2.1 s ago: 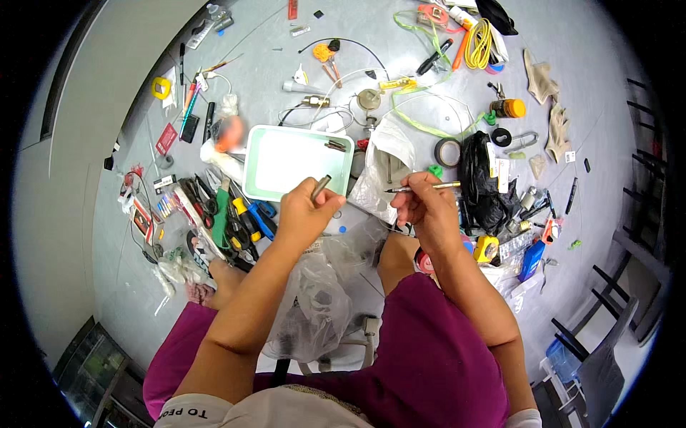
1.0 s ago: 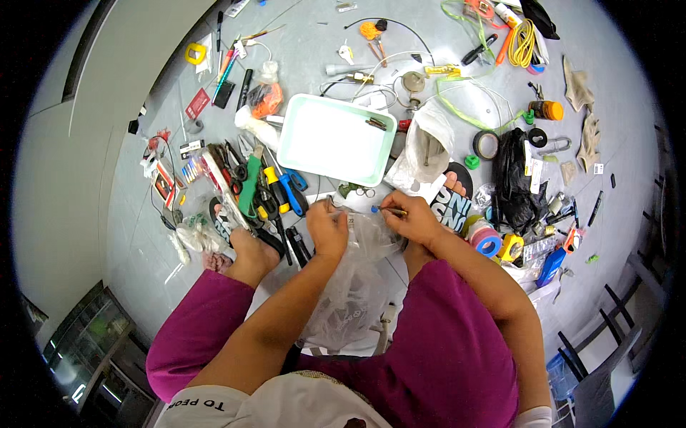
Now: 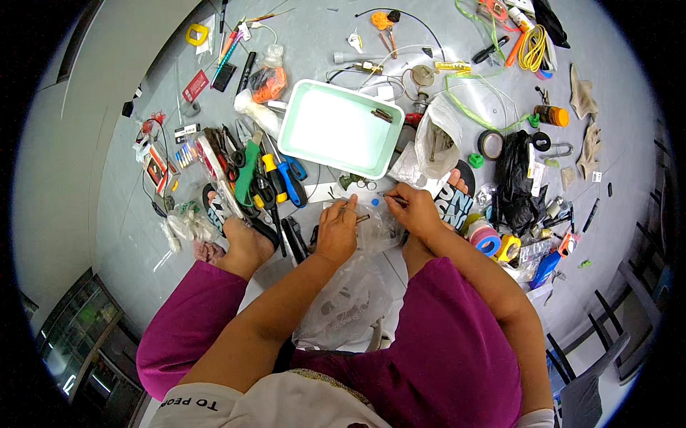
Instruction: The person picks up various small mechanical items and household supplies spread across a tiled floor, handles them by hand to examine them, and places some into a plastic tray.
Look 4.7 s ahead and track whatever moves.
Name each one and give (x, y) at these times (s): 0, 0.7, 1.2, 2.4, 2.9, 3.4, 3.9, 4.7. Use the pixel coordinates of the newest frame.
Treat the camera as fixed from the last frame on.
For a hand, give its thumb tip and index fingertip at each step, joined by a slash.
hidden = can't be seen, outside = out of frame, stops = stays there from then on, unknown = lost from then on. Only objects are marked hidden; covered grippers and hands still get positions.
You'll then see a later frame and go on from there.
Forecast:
metal pen body: (399, 200) (450, 198) (448, 200) (448, 203) (370, 141) (362, 105) stops
metal pen cap: (362, 218) (390, 208) (411, 212) (423, 209) (333, 142) (335, 95) stops
left hand: (351, 225)/(353, 197) (386, 217)/(380, 213) (401, 221)/(394, 216) (411, 217)/(412, 208) (339, 141)/(338, 137) (320, 102)/(320, 99) (377, 140)/(373, 133) (349, 61)/(351, 60)
right hand: (389, 201)/(392, 196) (441, 199)/(443, 198) (438, 200)/(439, 202) (438, 199)/(433, 202) (435, 188)/(421, 186) (420, 196)/(410, 192) (426, 141)/(440, 113) (421, 164)/(428, 147)

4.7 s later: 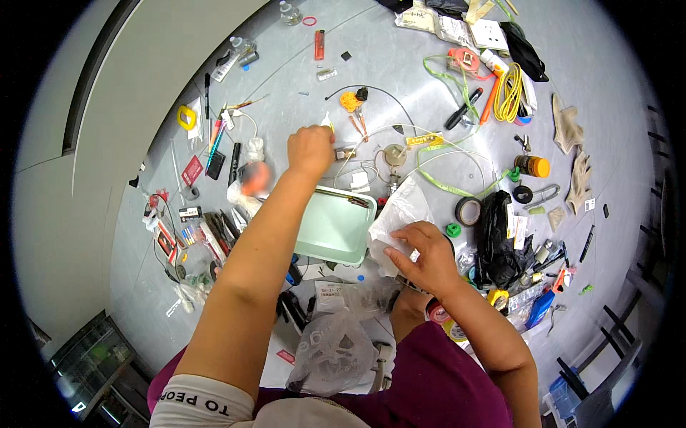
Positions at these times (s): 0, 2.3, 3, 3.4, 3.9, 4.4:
white plastic mailer bag: (399, 219) (413, 219) (415, 182) (418, 183) (429, 200) (434, 196)
small clear packet of metal parts: (326, 74) (329, 83) (442, 190) hidden hidden hidden
left hand: (326, 145)/(328, 144) (321, 88)/(318, 85) (422, 198)/(421, 194) (421, 180)/(417, 164) (431, 200)/(425, 196) (427, 190)/(422, 189)
right hand: (390, 253)/(398, 235) (425, 220)/(427, 200) (430, 200)/(433, 184) (437, 198)/(439, 183) (466, 131)/(472, 129) (453, 219)/(456, 198)

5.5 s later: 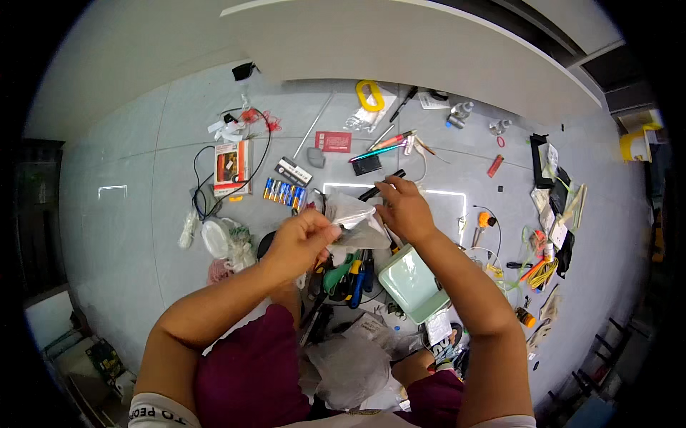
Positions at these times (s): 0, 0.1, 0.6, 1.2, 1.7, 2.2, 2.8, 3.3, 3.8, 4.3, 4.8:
white plastic mailer bag: (355, 223) (320, 215) (269, 182) (268, 179) (263, 213) (263, 214) (257, 224) (275, 224) stops
gray pipe elbow: (316, 157) (316, 157) (316, 157) (316, 157) (316, 157) (362, 187) (366, 192) stops
clear plastic bag with green print: (240, 246) (240, 246) (240, 246) (240, 246) (240, 246) (240, 246) (240, 246) (240, 246) (240, 246) (213, 264) (205, 254)
thick black marker: (382, 185) (382, 186) (423, 176) stops
clear bag of orange parts: (409, 204) (408, 203) (454, 214) stops
left hand: (335, 230)/(330, 232) (292, 205)/(290, 211) (240, 176)/(240, 185) (239, 177)/(240, 184) (242, 207)/(236, 212) (243, 219)/(236, 219) (241, 230)/(236, 228) (235, 264)/(209, 252) (230, 249)/(208, 235) (202, 263)/(196, 250) (190, 244)/(198, 230)
right hand: (375, 214)/(377, 194) (360, 235)/(355, 205) (336, 264)/(336, 240) (316, 284)/(319, 260) (325, 190)/(318, 174) (360, 204)/(359, 185) (280, 237)/(291, 209) (306, 236)/(308, 229) (295, 239)/(304, 235) (295, 234)/(303, 233) (297, 238)/(304, 225)

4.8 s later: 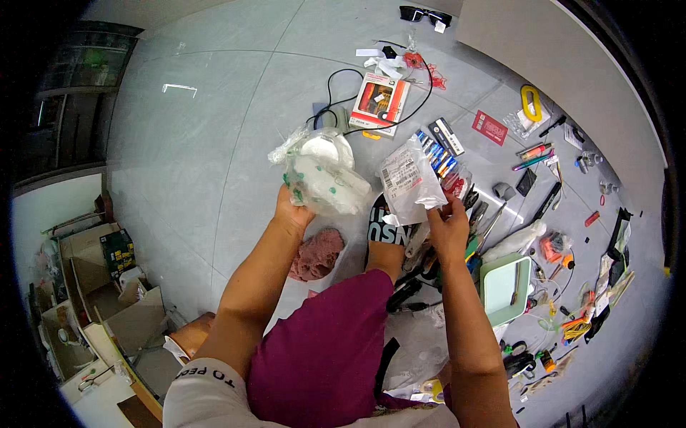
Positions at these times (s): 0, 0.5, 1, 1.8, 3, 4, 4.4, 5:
round white plastic bowl: (327, 155) (379, 138) (522, 202) (557, 346) (327, 183) hidden hidden hidden
clear plastic bag with green print: (325, 183) (398, 166) (517, 230) (560, 330) (355, 159) (398, 198) stops
translucent plastic cone nozzle: hidden hidden hidden hidden hidden (521, 249) (541, 272) (528, 289)
left hand: (300, 164)/(316, 153) (353, 151)/(358, 139) (485, 196)/(490, 183) (557, 298)/(548, 298) (313, 165)/(324, 164) (502, 265)/(515, 255) (528, 281)/(535, 263) (519, 292)/(530, 281)
right hand: (435, 207)/(445, 196) (411, 208)/(417, 173) (523, 269)/(534, 233) (556, 325)/(547, 321) (474, 316)/(475, 303) (518, 259)/(525, 252) (535, 283)/(543, 270) (535, 302)/(538, 291)

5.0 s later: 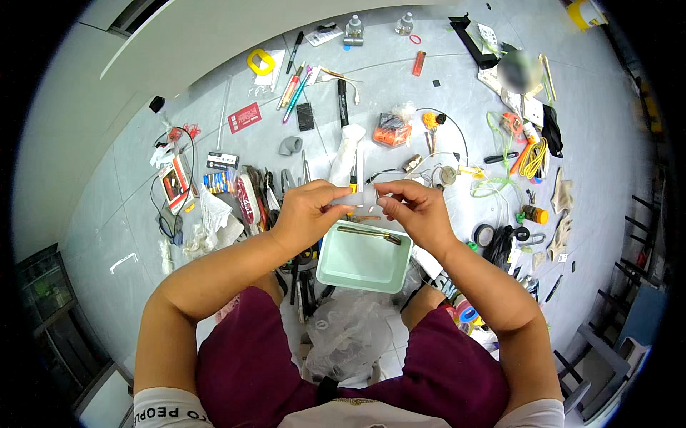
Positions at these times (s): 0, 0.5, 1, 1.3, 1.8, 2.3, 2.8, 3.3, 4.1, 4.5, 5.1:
translucent plastic cone nozzle: (357, 199) (374, 199) (363, 197) (356, 202) (345, 204) (322, 194) (351, 217) (331, 207) (361, 244) (347, 221) (336, 217)
bunch of small metal screws: hidden hidden hidden hidden hidden (403, 193) (381, 229) hidden hidden (380, 238) (370, 230)
left hand: (349, 211)/(350, 191) (347, 212)/(353, 195) (334, 198)/(344, 184) (334, 186)/(345, 199) (330, 189)/(342, 207) (299, 177)/(315, 193) (342, 221)/(346, 207) (313, 191)/(329, 202) (355, 254)/(364, 235) (340, 226)/(343, 210) (315, 198)/(329, 212)
right hand: (382, 201)/(376, 187) (403, 201)/(395, 190) (397, 210)/(395, 193) (377, 216)/(379, 200) (375, 218)/(375, 204) (409, 194)/(403, 185) (381, 197)/(355, 212) (368, 209)/(358, 228) (369, 202)/(347, 226) (371, 203)/(351, 222) (385, 194)/(347, 210)

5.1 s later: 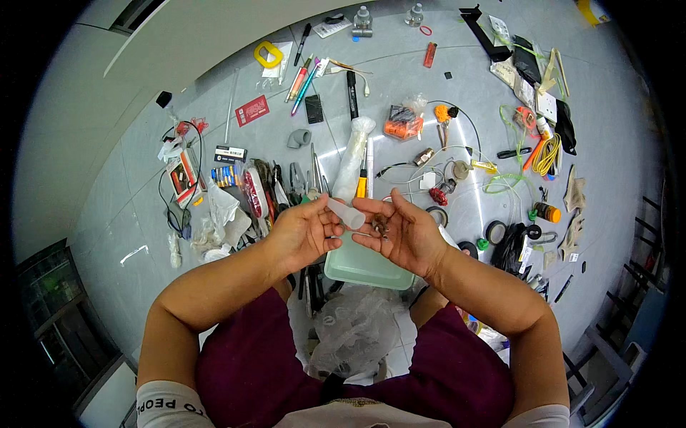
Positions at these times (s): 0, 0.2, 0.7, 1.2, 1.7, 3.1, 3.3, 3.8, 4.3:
white plastic mailer bag: (227, 211) (227, 211) (227, 211) (227, 211) (227, 211) (227, 211) (228, 206) (231, 193) (242, 187)
translucent plastic cone nozzle: (344, 212) (342, 208) (339, 209) (350, 220) (353, 215) (257, 190) hidden hidden hidden
bunch of small metal screws: (379, 226) (377, 221) (369, 221) (374, 244) hidden hidden hidden hidden hidden
left hand: (323, 192)/(337, 206) (320, 191)/(332, 202) (320, 190)/(336, 203) (326, 194)/(344, 203) (347, 210)/(358, 196) (267, 215)/(259, 200) (231, 229)/(220, 217) (223, 208)/(219, 206) (236, 202)/(231, 195)
right hand: (395, 189)/(356, 204) (395, 191)/(359, 202) (391, 193)/(358, 203) (374, 208)/(356, 221) (363, 234)/(356, 230) (368, 219)/(365, 224) (326, 204)/(317, 211) (232, 198)/(233, 204) (350, 233)/(350, 225)

